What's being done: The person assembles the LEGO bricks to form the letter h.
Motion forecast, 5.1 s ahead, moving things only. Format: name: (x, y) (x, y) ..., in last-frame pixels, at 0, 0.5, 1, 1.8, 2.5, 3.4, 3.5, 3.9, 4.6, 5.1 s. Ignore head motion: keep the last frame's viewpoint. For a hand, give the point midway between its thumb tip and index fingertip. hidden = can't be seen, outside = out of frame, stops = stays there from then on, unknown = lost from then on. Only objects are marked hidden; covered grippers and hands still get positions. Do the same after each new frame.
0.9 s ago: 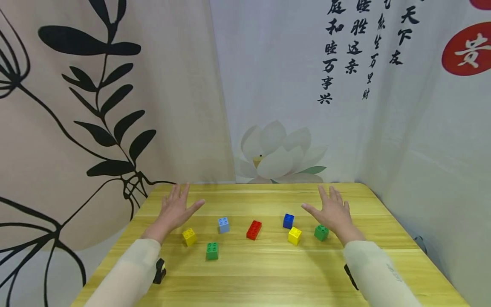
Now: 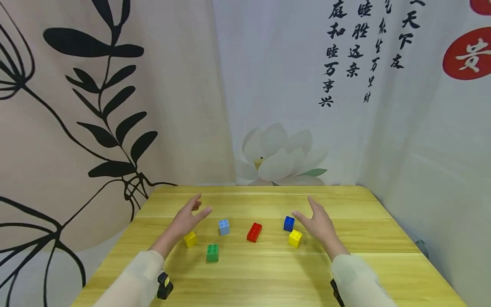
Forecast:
green square brick: (213, 253) (213, 253) (213, 253) (213, 253) (212, 253) (213, 253) (213, 253) (216, 251) (229, 248) (238, 248)
yellow square brick: (295, 239) (295, 239) (295, 239) (295, 239) (294, 238) (294, 238) (294, 238) (292, 238) (288, 237) (279, 233)
left hand: (201, 200) (206, 217) (209, 233) (208, 244) (206, 249) (207, 250) (207, 249) (210, 249) (224, 246) (233, 245)
right hand: (297, 204) (296, 210) (293, 218) (295, 229) (294, 234) (294, 236) (294, 237) (293, 236) (288, 234) (277, 231)

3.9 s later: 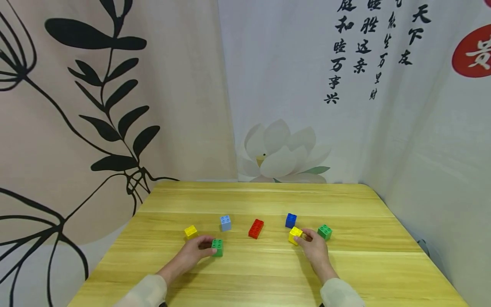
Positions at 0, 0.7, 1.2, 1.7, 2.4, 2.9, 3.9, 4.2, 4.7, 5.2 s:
green square brick: (218, 247) (231, 245) (240, 245) (243, 244) (245, 243) (245, 245) stops
yellow square brick: (295, 235) (290, 234) (281, 231) (271, 228) (255, 229) (247, 231) (245, 234) stops
left hand: (212, 245) (226, 242) (235, 241) (238, 241) stops
right hand: (295, 233) (290, 231) (280, 228) (269, 225) (253, 226) (245, 228) (242, 232) stops

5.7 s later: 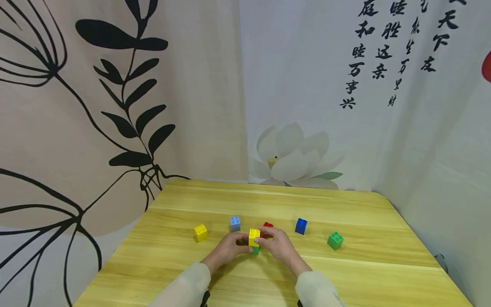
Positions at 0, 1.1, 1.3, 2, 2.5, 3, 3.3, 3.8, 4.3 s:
green square brick: (255, 251) (254, 250) (253, 250) (253, 251) (242, 249) (237, 248) stops
yellow square brick: (254, 237) (254, 238) (254, 238) (254, 237) (242, 237) (237, 236) stops
left hand: (250, 244) (248, 241) (247, 237) (248, 235) (237, 233) (231, 233) (230, 227) (241, 211) (261, 204)
right hand: (250, 234) (250, 234) (250, 234) (251, 235) (261, 231) (277, 227) (285, 225) (302, 222) (320, 217)

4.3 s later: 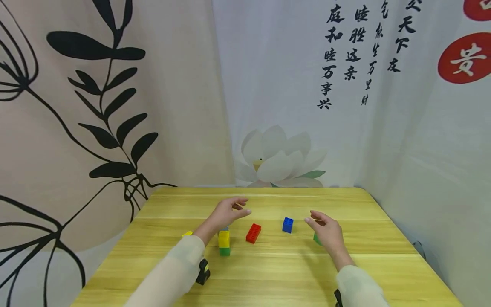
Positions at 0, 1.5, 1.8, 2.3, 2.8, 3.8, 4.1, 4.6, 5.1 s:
left hand: (246, 205) (280, 216) (281, 217) (281, 219) (282, 219) (284, 221) (284, 220) (281, 219) (280, 217)
right hand: (304, 214) (325, 229) (323, 230) (321, 233) (320, 234) (320, 234) (320, 234) (315, 234) (310, 236)

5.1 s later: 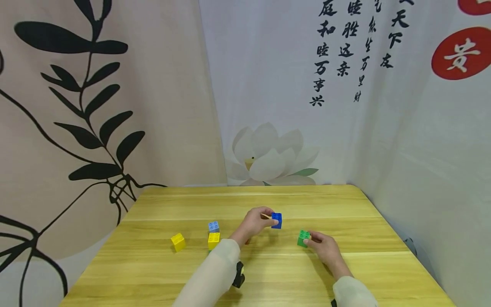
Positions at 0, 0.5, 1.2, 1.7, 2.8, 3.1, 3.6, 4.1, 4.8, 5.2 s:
green square brick: (304, 239) (292, 241) (275, 245) (271, 247) (271, 251) stops
dark blue square brick: (277, 220) (273, 220) (266, 225) (266, 231) (272, 236) stops
left hand: (272, 218) (268, 217) (262, 223) (261, 228) (266, 234) stops
right hand: (302, 236) (290, 238) (272, 241) (269, 243) (269, 243) (269, 243) (269, 243) (269, 245) (270, 238) (270, 236)

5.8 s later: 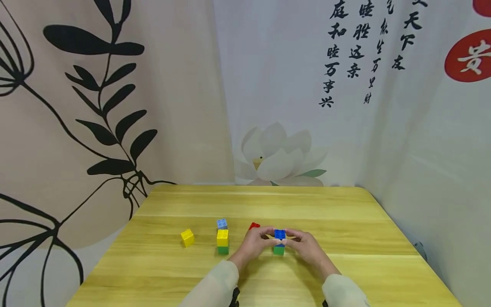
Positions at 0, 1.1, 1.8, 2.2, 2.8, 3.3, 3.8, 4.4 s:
left hand: (276, 236) (272, 233) (267, 215) (253, 200) (229, 199) (217, 210) (215, 224) (215, 231)
right hand: (278, 234) (278, 236) (280, 224) (279, 212) (266, 198) (251, 201) (241, 217) (245, 231)

